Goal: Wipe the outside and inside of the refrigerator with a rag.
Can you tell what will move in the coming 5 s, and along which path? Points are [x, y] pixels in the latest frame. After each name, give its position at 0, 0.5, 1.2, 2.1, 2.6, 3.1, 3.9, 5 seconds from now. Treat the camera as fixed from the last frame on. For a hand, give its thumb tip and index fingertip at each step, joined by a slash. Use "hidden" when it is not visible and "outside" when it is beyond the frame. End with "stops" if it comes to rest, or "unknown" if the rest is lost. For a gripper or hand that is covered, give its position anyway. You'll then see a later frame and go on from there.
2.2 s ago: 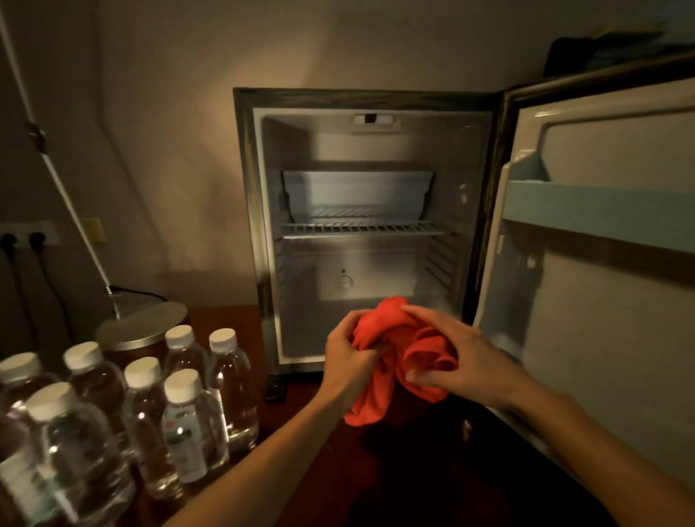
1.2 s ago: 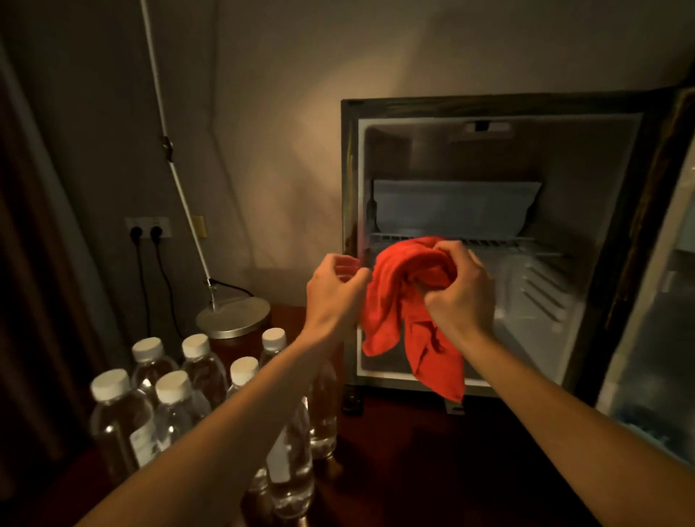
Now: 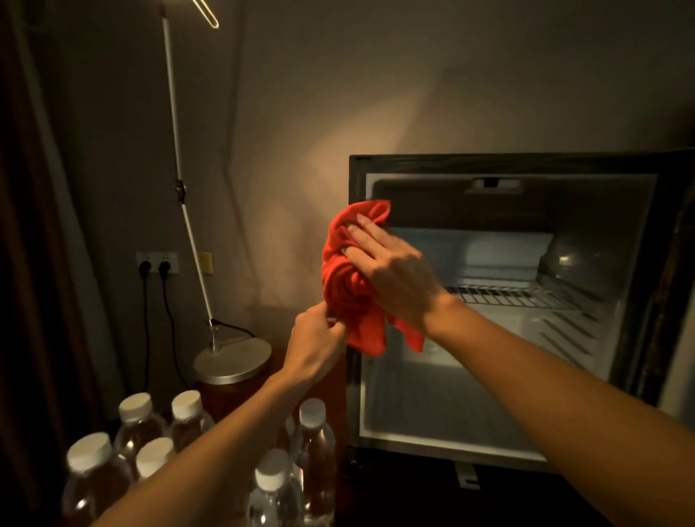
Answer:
red rag: [356, 278] [391, 225] [465, 225] [577, 237] [507, 297] [349, 254] [359, 412] [476, 513]
left hand: [344, 320]/[348, 326] [353, 287]/[357, 275] [463, 318]/[463, 296] [480, 338]/[477, 327] [418, 320]/[416, 315] [302, 297]/[306, 305] [311, 322]/[315, 332] [434, 386]/[434, 381]
right hand: [365, 270]/[350, 254] [419, 211]/[401, 182] [488, 236]/[475, 176] [601, 203]/[662, 139] [527, 259]/[530, 212] [372, 209]/[370, 178] [369, 424]/[352, 416] [493, 468]/[456, 424]

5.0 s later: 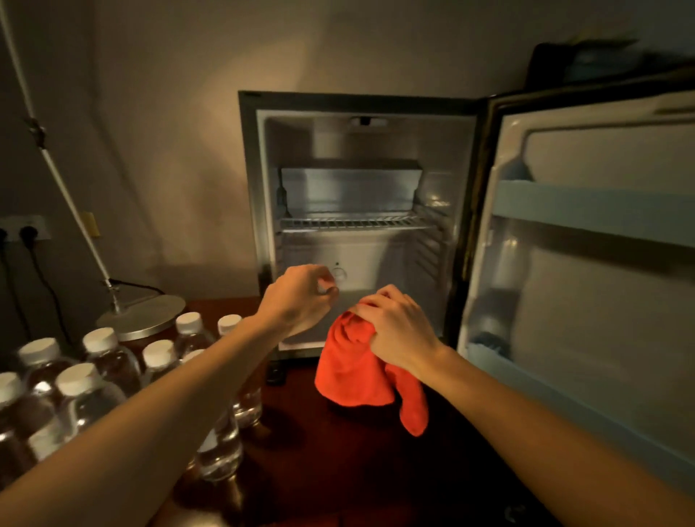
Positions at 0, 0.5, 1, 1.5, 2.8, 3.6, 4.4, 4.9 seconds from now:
red rag: [364, 367] [462, 350] [435, 282] [467, 222] [498, 204] [494, 190] [502, 167] [509, 178]
mini refrigerator door: [597, 277] [597, 277] [597, 277] [636, 286] [662, 257] [677, 263] stops
left hand: [331, 288]/[331, 286] [450, 311]/[450, 304] [418, 265]/[409, 254] [478, 179]/[464, 155] [508, 137]/[496, 122] [509, 125]/[497, 106] [477, 149]/[479, 111] [597, 274]/[611, 225]
right hand: [374, 335]/[349, 315] [465, 316]/[456, 284] [469, 279]/[484, 228] [496, 264]/[505, 219] [519, 276]/[530, 225] [506, 301]/[509, 242] [552, 133]/[524, 99] [556, 125]/[538, 125]

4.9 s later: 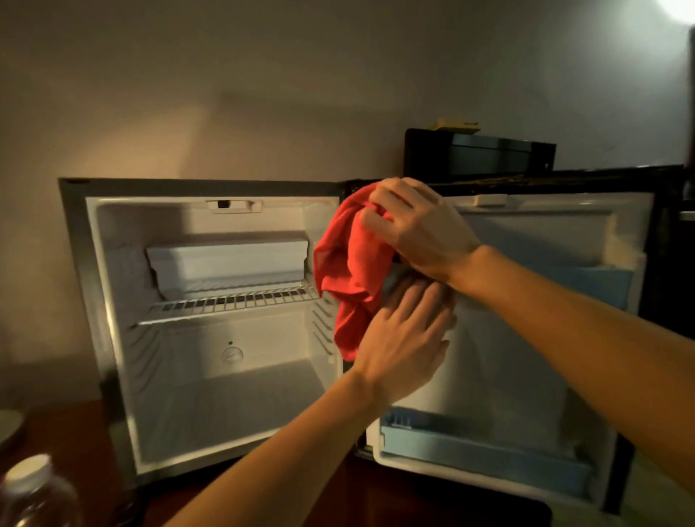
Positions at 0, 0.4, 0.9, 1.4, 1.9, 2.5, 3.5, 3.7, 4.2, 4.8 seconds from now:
red rag: [353, 261] [384, 240] [337, 254] [405, 231] [423, 220] [321, 264] [341, 236] [351, 236] [387, 223] [397, 230]
mini refrigerator door: [500, 337] [497, 328] [512, 353] [502, 352] [502, 353] [480, 355] [473, 350] [474, 348] [485, 352] [486, 347]
left hand: [444, 347]/[447, 299] [459, 297]/[447, 281] [432, 293]/[426, 264] [432, 304]/[434, 262] [427, 300]/[424, 261] [403, 293]/[416, 272] [406, 293]/[412, 263] [419, 291]/[421, 263] [438, 299]/[417, 273] [439, 299]/[427, 266]
right hand: [383, 213]/[370, 212] [424, 198]/[409, 186] [375, 199]/[355, 191] [483, 177]/[456, 173] [485, 164]/[453, 160] [308, 194]/[298, 194] [363, 177]/[352, 164] [394, 180]/[378, 165] [429, 177]/[417, 162] [387, 169]/[381, 166]

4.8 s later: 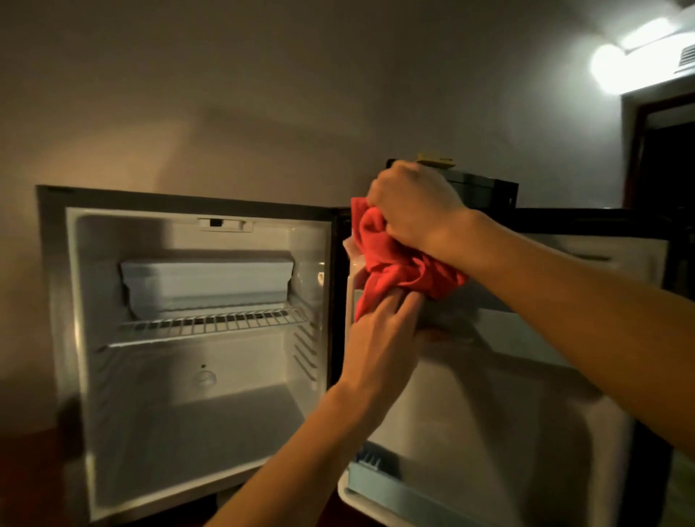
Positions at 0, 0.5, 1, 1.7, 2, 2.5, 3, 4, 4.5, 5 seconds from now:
red rag: [396, 261] [389, 260] [510, 271] [627, 266] [637, 279] [646, 296] [652, 325] [458, 301] [568, 288] [630, 362]
mini refrigerator door: [483, 380] [478, 389] [475, 392] [467, 396] [480, 403] [472, 401] [469, 402] [479, 397] [472, 402] [477, 394]
left hand: [438, 332]/[425, 298] [425, 335]/[416, 296] [446, 339]/[429, 298] [430, 338]/[415, 304] [485, 338]/[452, 309] [455, 325]/[446, 310] [456, 329]/[442, 312] [447, 337]/[448, 303] [455, 339]/[454, 303] [464, 330]/[456, 307]
right hand: [390, 203]/[383, 199] [393, 204]/[382, 196] [550, 225]/[517, 217] outside/[665, 210] outside/[666, 236] outside/[687, 245] outside [404, 220]/[395, 211] [620, 240]/[583, 223] outside

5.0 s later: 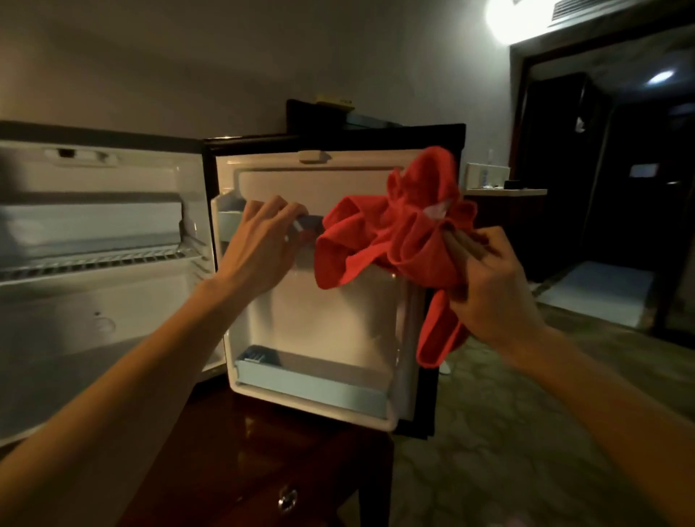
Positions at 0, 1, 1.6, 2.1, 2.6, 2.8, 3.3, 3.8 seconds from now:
red rag: [407, 239] [416, 402] [418, 356] [423, 412] [417, 409] [430, 340] [437, 245] [446, 253]
right hand: [450, 270]/[447, 229] [429, 347]/[423, 334] [430, 286]/[431, 273] [442, 387]/[427, 361] [426, 364]/[421, 345] [448, 282]/[435, 265] [439, 170]/[429, 145] [465, 186]/[437, 161]

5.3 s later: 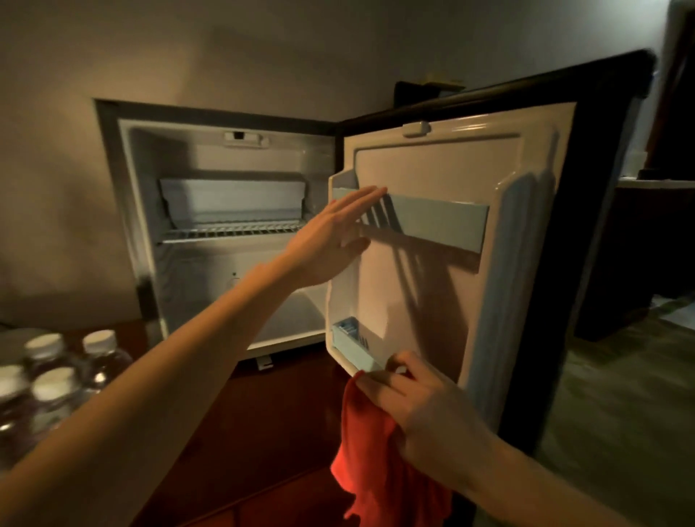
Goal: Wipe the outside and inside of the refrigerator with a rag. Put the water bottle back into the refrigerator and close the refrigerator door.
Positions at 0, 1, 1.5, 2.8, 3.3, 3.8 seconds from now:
red rag: [380, 456] [202, 506] [194, 388] outside outside outside
mini refrigerator door: [429, 277] [350, 290] [350, 290] hidden hidden hidden
left hand: [363, 238]/[382, 186] [188, 495]/[205, 425] [192, 401]/[186, 356] outside outside outside
right hand: [391, 422]/[359, 382] [239, 500]/[244, 366] [188, 401]/[211, 345] [11, 390]/[37, 380] outside outside

